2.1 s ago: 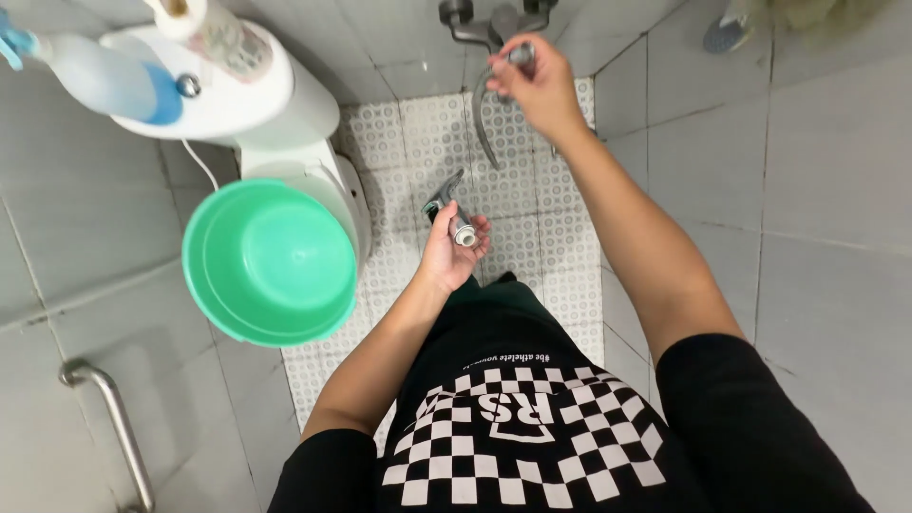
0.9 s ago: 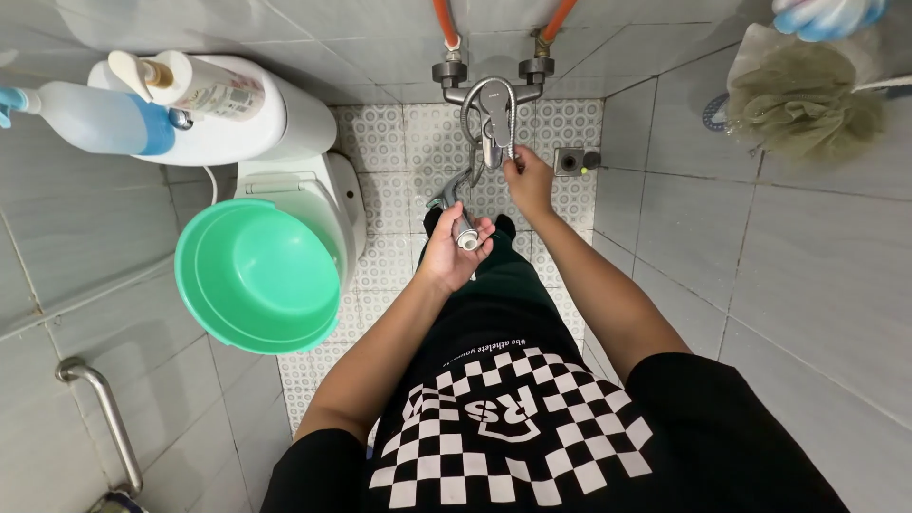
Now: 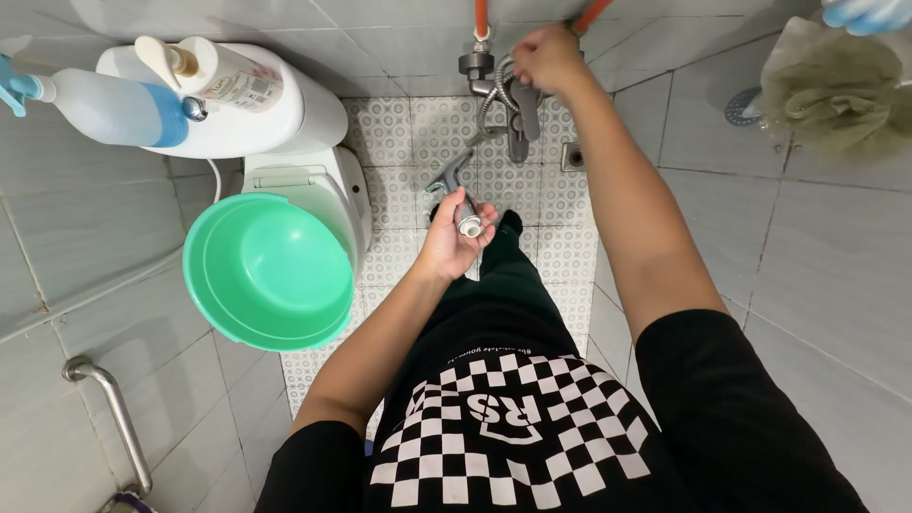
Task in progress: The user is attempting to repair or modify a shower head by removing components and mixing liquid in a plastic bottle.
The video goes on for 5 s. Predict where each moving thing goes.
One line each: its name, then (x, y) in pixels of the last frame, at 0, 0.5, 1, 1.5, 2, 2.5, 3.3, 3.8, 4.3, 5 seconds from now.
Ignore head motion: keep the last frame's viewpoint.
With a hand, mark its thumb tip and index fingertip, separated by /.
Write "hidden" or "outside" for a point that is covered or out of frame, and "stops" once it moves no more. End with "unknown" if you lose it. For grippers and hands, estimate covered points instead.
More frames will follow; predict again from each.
flexible metal shower hose: (499, 90) (507, 80) (513, 78) (510, 75) (513, 70) (514, 69) (511, 78) stops
right hand: (513, 60)/(512, 66) (527, 50)/(536, 42) (545, 133)/(547, 140) (504, 134)/(499, 143) (516, 137)/(516, 141) (509, 129)/(551, 115) (501, 135)/(496, 136) (502, 139)/(511, 145) (519, 151)/(520, 122) (529, 134)/(539, 107)

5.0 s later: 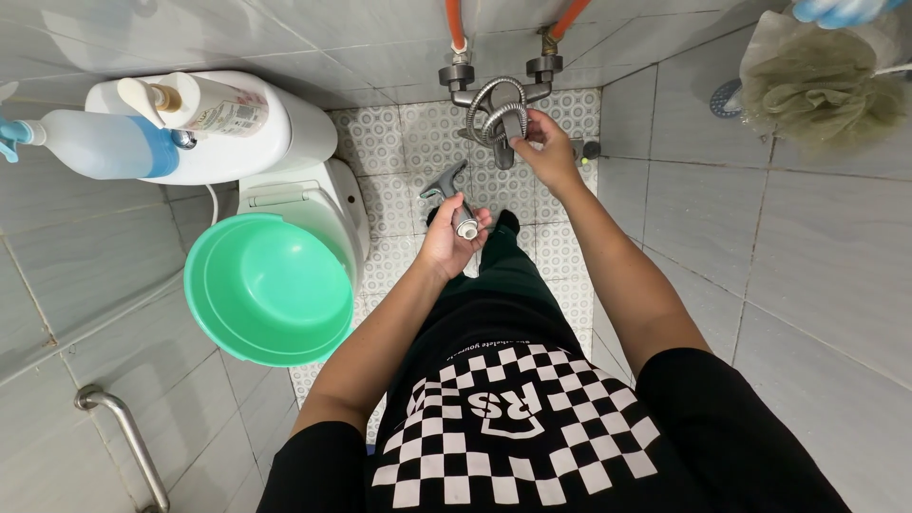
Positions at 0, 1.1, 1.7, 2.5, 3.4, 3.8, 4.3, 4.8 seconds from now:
chrome shower head: (456, 204) (446, 208) (452, 205) (471, 196) (509, 262) (483, 306) (425, 454) outside
left hand: (457, 195)/(475, 205) (446, 198)/(464, 209) (453, 194)/(468, 205) (465, 181)/(486, 195) (484, 249)/(513, 269) (497, 308)/(479, 281) (413, 449)/(403, 439) outside
right hand: (513, 140)/(522, 112) (560, 56)/(569, 42) (555, 61)/(572, 38) (521, 219)/(518, 202) (507, 281)/(504, 256) (480, 330)/(465, 300) (416, 456)/(398, 458) outside

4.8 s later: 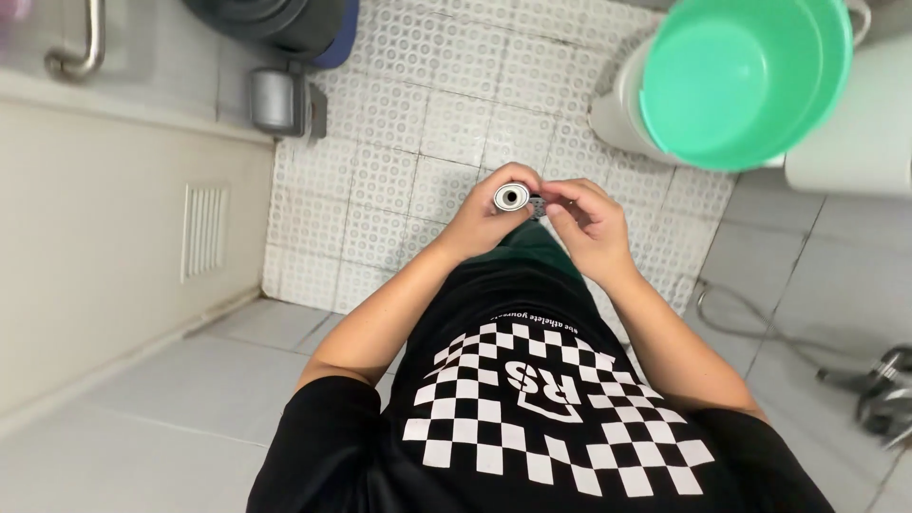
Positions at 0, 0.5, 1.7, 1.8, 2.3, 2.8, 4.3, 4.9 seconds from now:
chrome shower head: (517, 201) (471, 116) (248, 24) (254, 38) (254, 38) (257, 18) outside outside
round black bin lid: (242, 14) (242, 14) (242, 14) outside outside outside outside outside
left hand: (533, 210)/(538, 191) (485, 119)/(476, 100) (260, 16)/(251, 18) (265, 30)/(255, 31) (263, 31)/(253, 33) (268, 10)/(258, 11) outside outside
right hand: (551, 208)/(545, 188) (505, 100)/(491, 95) outside outside outside outside outside outside

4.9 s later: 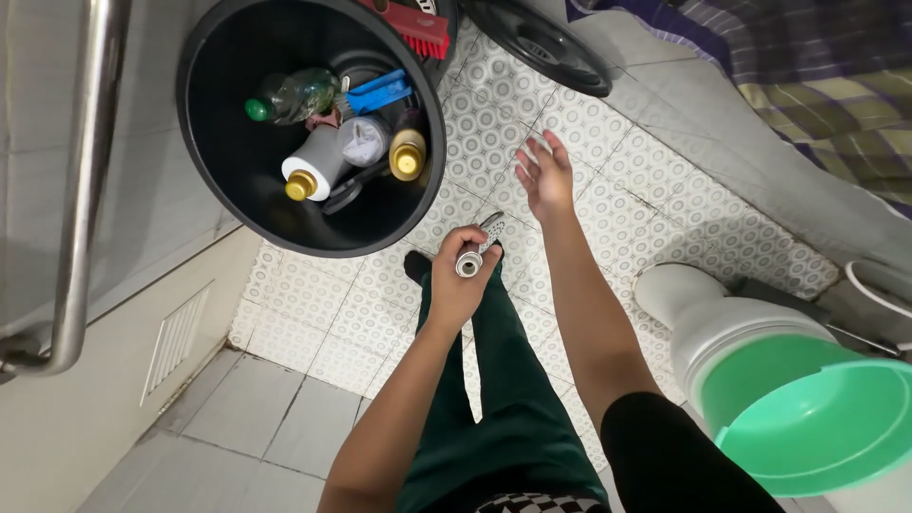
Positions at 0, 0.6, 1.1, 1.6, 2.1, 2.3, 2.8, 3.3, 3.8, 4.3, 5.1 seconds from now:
chrome shower head: (476, 252) (412, 307) (332, 265) (298, 248) (291, 234) (289, 236) (281, 249) (276, 261) (273, 297) (359, 428) outside
clear plastic bottle with green cap: (295, 97) (295, 97) (295, 97) (295, 97) (295, 97) (295, 97) (295, 97) (296, 100) (290, 115) (431, 350) outside
white toothbrush: hidden hidden hidden hidden hidden hidden (352, 58) (338, 118) (317, 205) hidden hidden
left hand: (499, 251)/(483, 242) (432, 298)/(418, 294) (352, 237)/(334, 230) (321, 210)/(314, 200) (316, 189)/(312, 176) (313, 190)/(310, 179) (300, 203)/(299, 193) (290, 214)/(288, 205) (294, 259)/(291, 242) (399, 428)/(390, 380) outside
right hand: (539, 147)/(546, 132) (470, 195)/(466, 178) (365, 133)/(366, 115) (369, 85)/(356, 79) (363, 76)/(359, 77) (363, 81)/(363, 83) (346, 59)/(344, 54) (263, 104)/(261, 73) (280, 144)/(287, 114) (447, 434)/(483, 403) outside

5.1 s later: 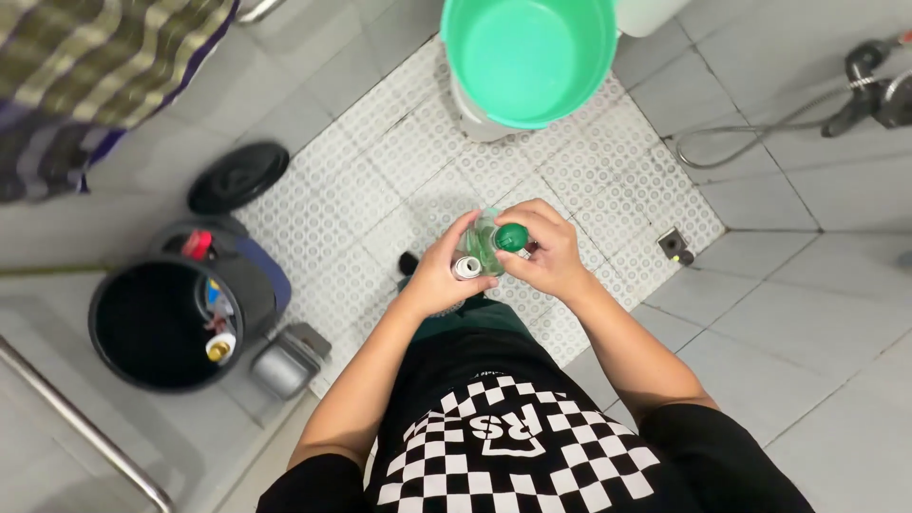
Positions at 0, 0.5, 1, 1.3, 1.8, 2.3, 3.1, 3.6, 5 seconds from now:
chrome shower head: (463, 274) (504, 164) (517, 75) (538, 73) (537, 70) (536, 76) (593, 62) (658, 113) (767, 159)
clear plastic bottle with green cap: (490, 242) (530, 131) (557, 50) (540, 60) (534, 66) (538, 69) stops
white toothbrush: hidden (566, 192) hidden hidden hidden hidden (643, 142) (700, 178) (831, 178)
metal faucet lever: (898, 103) (898, 103) (898, 103) (898, 103) (898, 103) (898, 103) (898, 103) hidden (884, 119)
left hand: (496, 287)/(478, 212) (530, 173)/(510, 101) (540, 70)/(534, 40) (564, 54)/(553, 35) (560, 49)/(548, 33) (559, 56)/(547, 42) (620, 47)/(625, 32) (688, 111)/(686, 102) (789, 166)/(782, 162)
right hand: (499, 251)/(499, 221) (533, 135)/(557, 107) (561, 47)/(572, 21) (554, 58)/(561, 34) (550, 58)/(556, 42) (552, 66)/(563, 46) (673, 93)/(659, 91) (753, 135)/(740, 131) (879, 137)/(865, 141)

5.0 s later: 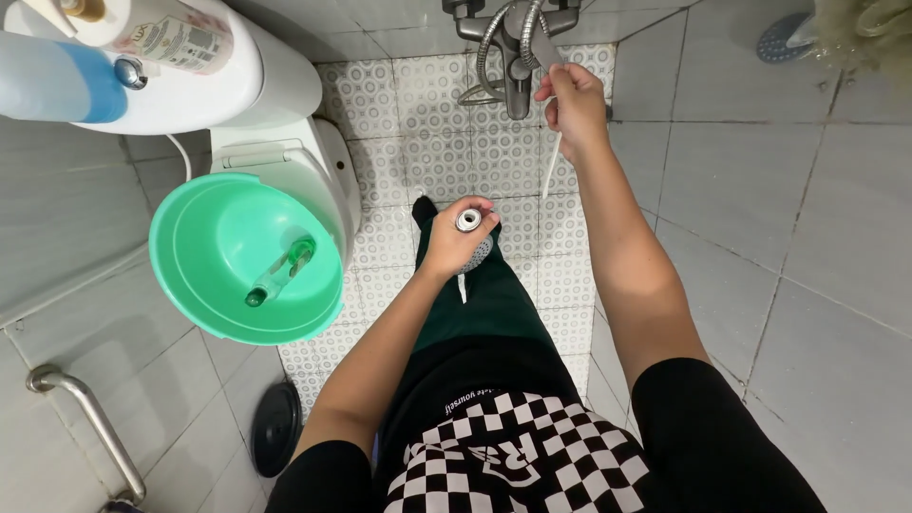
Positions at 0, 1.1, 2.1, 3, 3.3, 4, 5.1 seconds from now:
chrome shower head: (472, 235) (466, 194) (525, 135) (507, 138) (513, 136) (456, 184) (469, 171)
white toothbrush: (553, 160) (493, 147) (522, 174) (499, 190) (523, 180) (508, 152) (506, 180)
left hand: (496, 218)/(490, 209) (477, 166)/(474, 163) (525, 108)/(525, 109) (492, 140)/(500, 140) (521, 137)/(521, 126) (454, 181)/(461, 180) (473, 161)/(474, 151)
right hand: (554, 66)/(547, 84) (478, 99)/(476, 115) (537, 154)/(515, 163) (505, 127)/(494, 135) (544, 135)/(530, 131) (484, 86)/(485, 104) (504, 113)/(491, 124)

